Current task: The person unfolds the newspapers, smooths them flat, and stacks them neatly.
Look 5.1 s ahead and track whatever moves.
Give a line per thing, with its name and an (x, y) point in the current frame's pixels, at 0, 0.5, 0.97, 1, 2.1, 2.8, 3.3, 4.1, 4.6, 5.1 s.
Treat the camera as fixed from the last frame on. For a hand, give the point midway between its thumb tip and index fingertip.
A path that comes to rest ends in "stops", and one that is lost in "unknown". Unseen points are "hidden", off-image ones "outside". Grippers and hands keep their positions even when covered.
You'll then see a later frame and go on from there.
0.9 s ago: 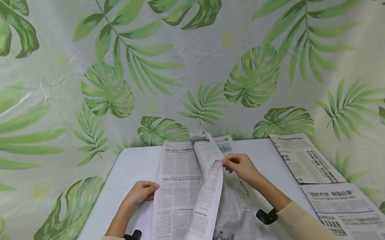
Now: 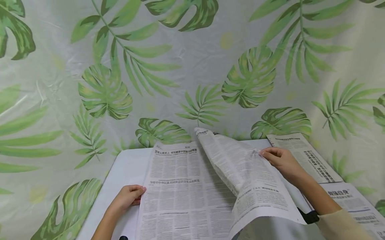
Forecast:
newspaper with teal front-page picture: (214, 193) (225, 194) (221, 194) (221, 194) (203, 194) (198, 195) (192, 195) (194, 195) (192, 194) (190, 195)
left hand: (150, 189) (140, 189) (131, 190) (130, 190) (114, 191) (111, 192) (104, 192) stops
right hand: (261, 154) (281, 160) (292, 166) (293, 166) (299, 181) (298, 182) (290, 182) (289, 184) stops

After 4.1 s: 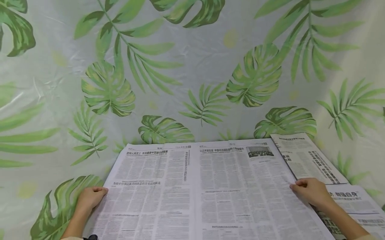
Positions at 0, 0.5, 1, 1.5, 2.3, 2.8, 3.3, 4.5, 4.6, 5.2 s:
newspaper with colorful flower photos: (307, 158) (307, 158) (307, 158) (307, 158) (307, 158) (307, 158) (315, 158) (299, 160) (295, 161) (272, 166)
left hand: (109, 189) (109, 187) (108, 187) (109, 186) (112, 183) (117, 183) (140, 174) (164, 171) (165, 170) (178, 171)
right hand: (293, 184) (291, 184) (290, 183) (291, 183) (304, 178) (304, 176) (299, 177) (291, 170) (287, 170) (260, 175)

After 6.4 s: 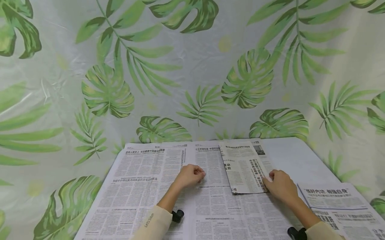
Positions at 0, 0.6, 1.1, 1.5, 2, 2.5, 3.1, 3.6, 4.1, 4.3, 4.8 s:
newspaper with colorful flower photos: (245, 166) (243, 166) (239, 166) (235, 168) (226, 172) (214, 173) (210, 178) stops
left hand: (207, 173) (226, 174) (226, 176) (224, 182) (211, 181) (197, 183) (192, 189) (211, 189) (229, 200) stops
right hand: (268, 177) (265, 179) (261, 180) (257, 181) (249, 185) (240, 192) (235, 197) stops

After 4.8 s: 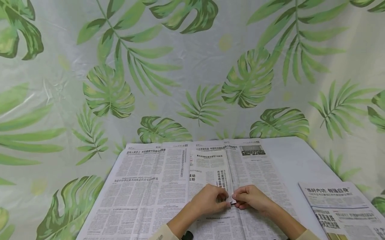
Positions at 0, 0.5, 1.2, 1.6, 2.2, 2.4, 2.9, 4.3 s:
left hand: (231, 200) (223, 188) (202, 177) (188, 169) (179, 169) (175, 172) (168, 183) (167, 198)
right hand: (234, 195) (235, 196) (242, 196) (245, 195) (249, 195) (250, 194) (252, 195) (256, 192)

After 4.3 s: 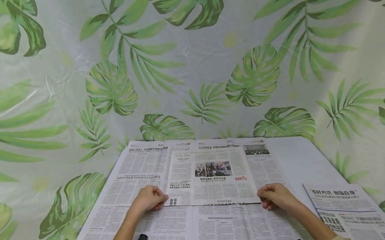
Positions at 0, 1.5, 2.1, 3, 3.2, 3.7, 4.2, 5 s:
left hand: (169, 197) (176, 159) (176, 159) (177, 160) (177, 161) (177, 160) (176, 160) (174, 157)
right hand: (259, 192) (247, 160) (247, 161) (248, 158) (249, 158) (251, 159) (254, 159) (258, 157)

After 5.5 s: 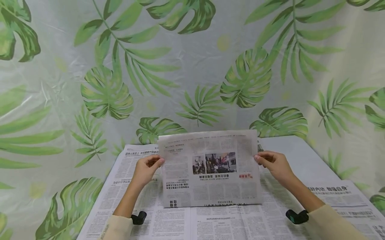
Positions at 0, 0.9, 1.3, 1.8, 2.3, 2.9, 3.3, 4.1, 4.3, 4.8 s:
newspaper with colorful flower photos: (210, 171) (211, 176) (211, 191) (213, 196) stops
left hand: (167, 158) (160, 186) (160, 199) (159, 209) (163, 214) (165, 215) (167, 205) (165, 194) (166, 192) (165, 184)
right hand: (257, 156) (270, 177) (274, 190) (275, 202) (270, 209) (266, 216) (265, 215) (262, 207) (261, 205) (255, 200)

